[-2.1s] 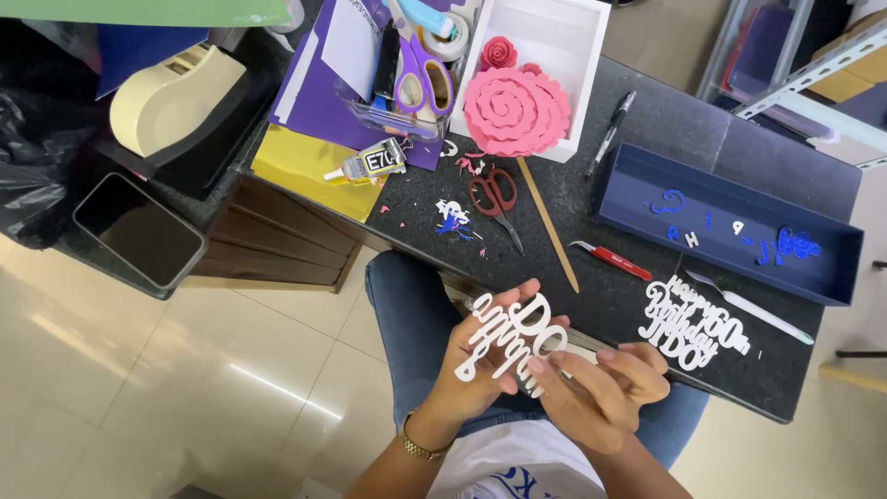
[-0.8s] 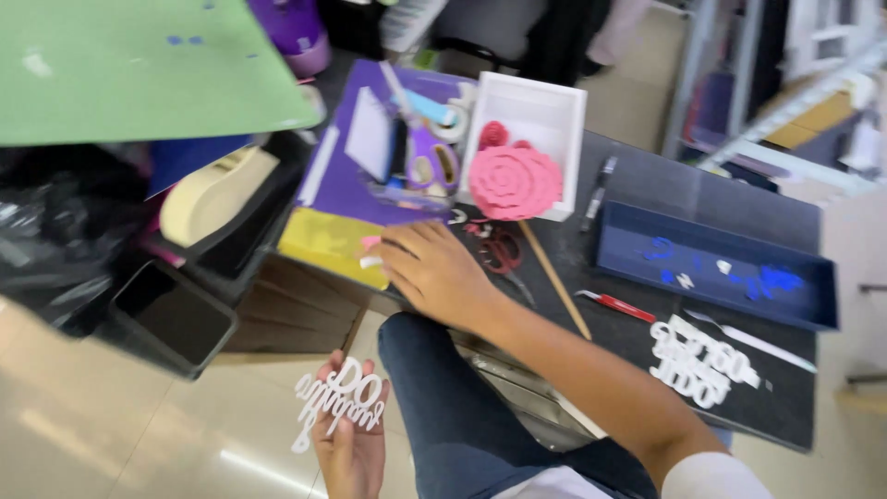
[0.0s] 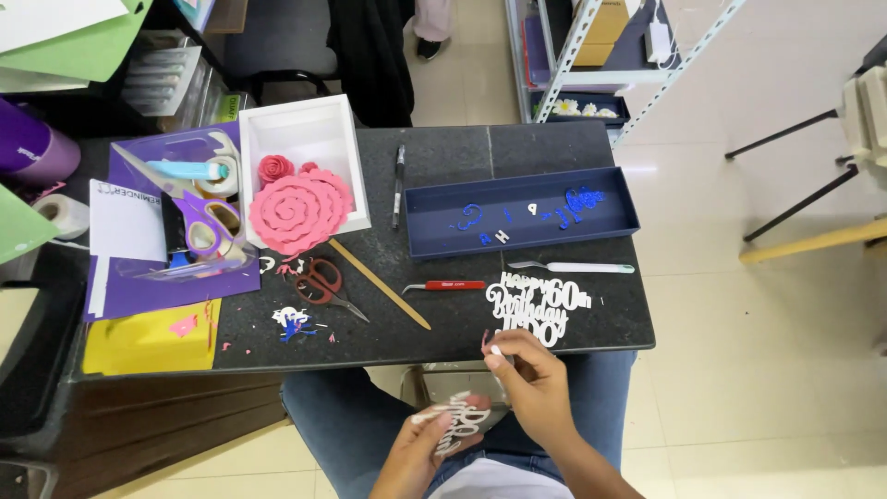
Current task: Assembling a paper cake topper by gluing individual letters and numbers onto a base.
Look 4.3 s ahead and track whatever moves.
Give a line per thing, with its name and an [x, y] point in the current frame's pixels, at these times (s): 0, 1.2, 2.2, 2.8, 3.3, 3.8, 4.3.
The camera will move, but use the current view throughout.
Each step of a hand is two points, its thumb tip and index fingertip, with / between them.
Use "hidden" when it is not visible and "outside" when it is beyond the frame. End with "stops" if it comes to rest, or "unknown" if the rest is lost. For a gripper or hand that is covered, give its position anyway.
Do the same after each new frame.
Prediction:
white paper lettering cutout: [460, 420] [469, 459] [353, 465] outside outside [416, 491] [399, 473]
glue tube with binder clip: [502, 381] [468, 428] [347, 423] outside [335, 480] [427, 413] [560, 338]
small white glue cap: [495, 351] [472, 413] [379, 256] stops
left hand: [449, 413]/[468, 401] [473, 457]/[484, 464] [354, 439]/[393, 463] outside outside [414, 469]/[454, 480] [389, 450]/[432, 409]
right hand: [489, 357]/[485, 355] [471, 406]/[492, 411] [409, 301]/[393, 289] [399, 494]/[367, 450] [429, 467]/[473, 455] [453, 419]/[475, 429] [542, 347]/[542, 322]

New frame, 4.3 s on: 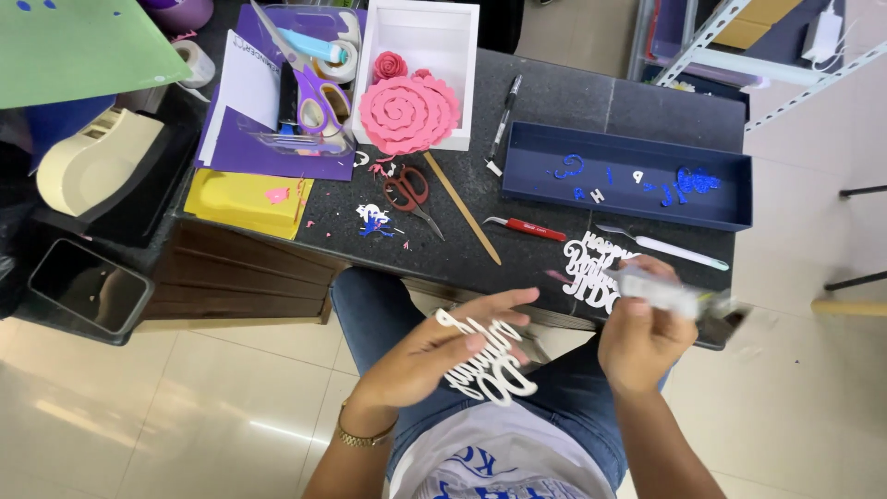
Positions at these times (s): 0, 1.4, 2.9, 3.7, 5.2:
white paper lettering cutout: [485, 360] [532, 333] [546, 304] [577, 392] [549, 371]
glue tube with binder clip: [665, 294] [803, 327] [588, 356] [646, 419] [606, 398]
left hand: [485, 336]/[526, 317] [535, 311]/[555, 313] [366, 332]/[393, 281] [546, 431]/[564, 405] [547, 415]/[567, 315]
right hand: [638, 299]/[643, 276] [803, 350]/[821, 313] [605, 343]/[586, 370] [660, 393]/[606, 397] [623, 377]/[573, 370]

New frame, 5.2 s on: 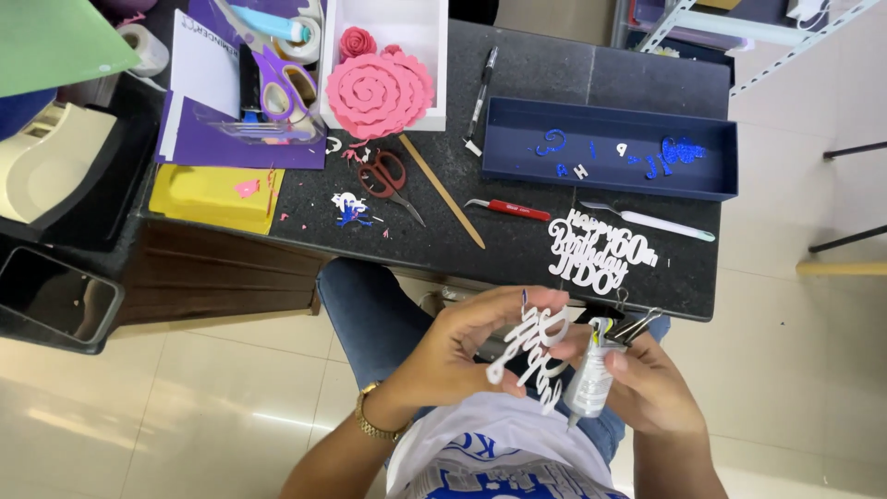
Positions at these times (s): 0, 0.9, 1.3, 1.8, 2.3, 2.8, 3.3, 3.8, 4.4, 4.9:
white paper lettering cutout: [532, 352] [517, 318] [535, 306] [545, 321] [538, 334] [537, 335] [534, 336] [534, 333] stops
glue tube with binder clip: [592, 376] [587, 356] [590, 351] [685, 371] [657, 387] [655, 383] [648, 385] [621, 390] [617, 397] [643, 392]
left hand: [530, 400]/[548, 295] [505, 333]/[533, 302] [512, 324]/[523, 300] [536, 333]/[538, 314] [529, 347]/[533, 335] [528, 347]/[533, 333] [529, 347]/[533, 335] [524, 346]/[525, 327] [515, 342]/[519, 331] [514, 344]/[518, 322]
right hand: [609, 354]/[559, 349] [604, 339]/[559, 323] [606, 338]/[568, 316] [692, 392]/[746, 374] [663, 392]/[680, 377] [662, 384]/[680, 377] [652, 392]/[671, 379] [627, 389]/[633, 363] [622, 402]/[629, 374] [645, 395]/[662, 378]

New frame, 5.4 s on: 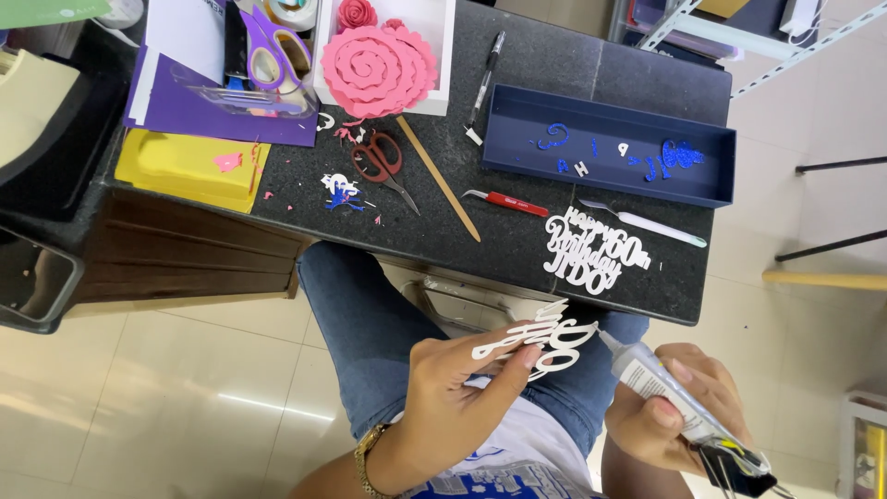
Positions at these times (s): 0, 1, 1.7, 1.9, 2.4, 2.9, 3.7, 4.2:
white paper lettering cutout: [543, 341] [541, 330] [538, 329] [534, 327] [530, 325] [534, 330] [506, 287] [525, 295]
glue tube with binder clip: [664, 392] [621, 411] [593, 415] [593, 418] [616, 415] [628, 406] [558, 383] [557, 367]
left hand: [531, 352]/[535, 329] [525, 342]/[533, 328] [524, 342]/[528, 328] [522, 340]/[525, 325] [518, 338]/[521, 326] [521, 342]/[528, 323] [489, 294]/[508, 285] [506, 344]/[522, 296]
right hand: [673, 395]/[695, 394] [628, 418]/[631, 386] [592, 422]/[607, 394] [592, 426]/[607, 396] [621, 418]/[626, 392] [633, 411]/[645, 390] [572, 380]/[538, 367] [573, 363]/[538, 335]

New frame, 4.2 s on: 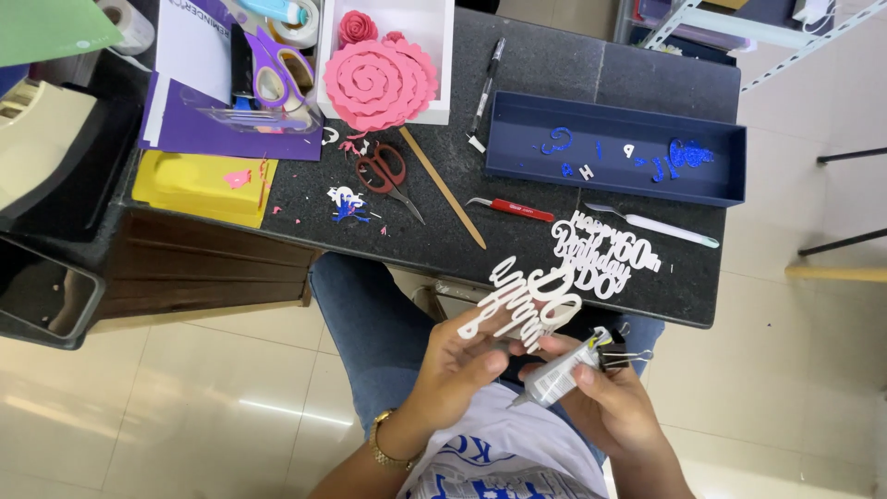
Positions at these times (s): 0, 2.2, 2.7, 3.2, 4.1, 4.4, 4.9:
white paper lettering cutout: [524, 304] hidden [633, 391] [614, 399] [608, 393] [609, 395] [610, 400]
glue tube with binder clip: [561, 374] [771, 399] outside outside [739, 485] [746, 476] [747, 469]
right hand: [577, 371]/[542, 342] [776, 398]/[741, 364] outside outside/[732, 496] [757, 492]/[728, 459] [766, 481]/[739, 443] [765, 471]/[738, 434]

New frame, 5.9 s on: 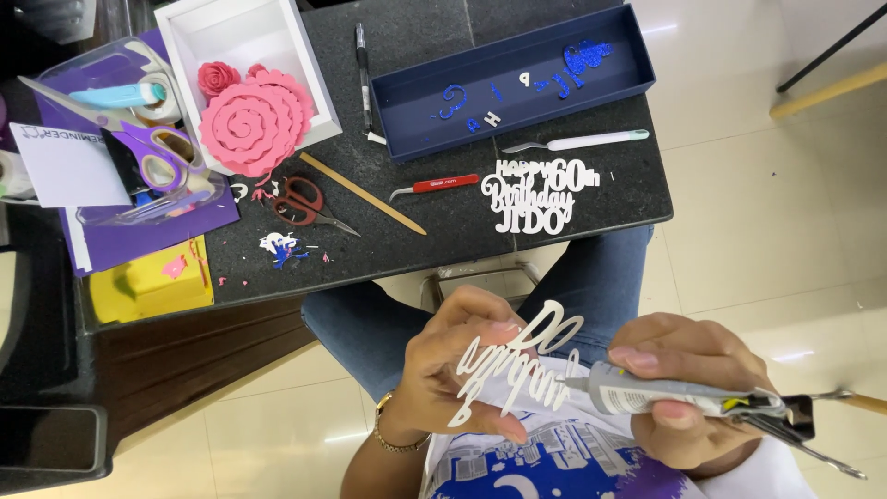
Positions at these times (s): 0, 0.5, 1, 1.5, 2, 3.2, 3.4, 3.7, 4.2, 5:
glue tube with binder clip: [658, 394] [655, 388] [643, 407] [636, 395] [639, 382] [639, 388] [630, 399] [617, 419] [612, 417] [631, 388]
right hand: [670, 401]/[655, 383] [672, 393]/[643, 359] [649, 411]/[639, 404] [642, 401]/[629, 386] [651, 389]/[635, 365] [650, 389]/[637, 383] [638, 403]/[629, 405] [624, 421]/[616, 424] [617, 418]/[609, 421] [650, 395]/[631, 357]

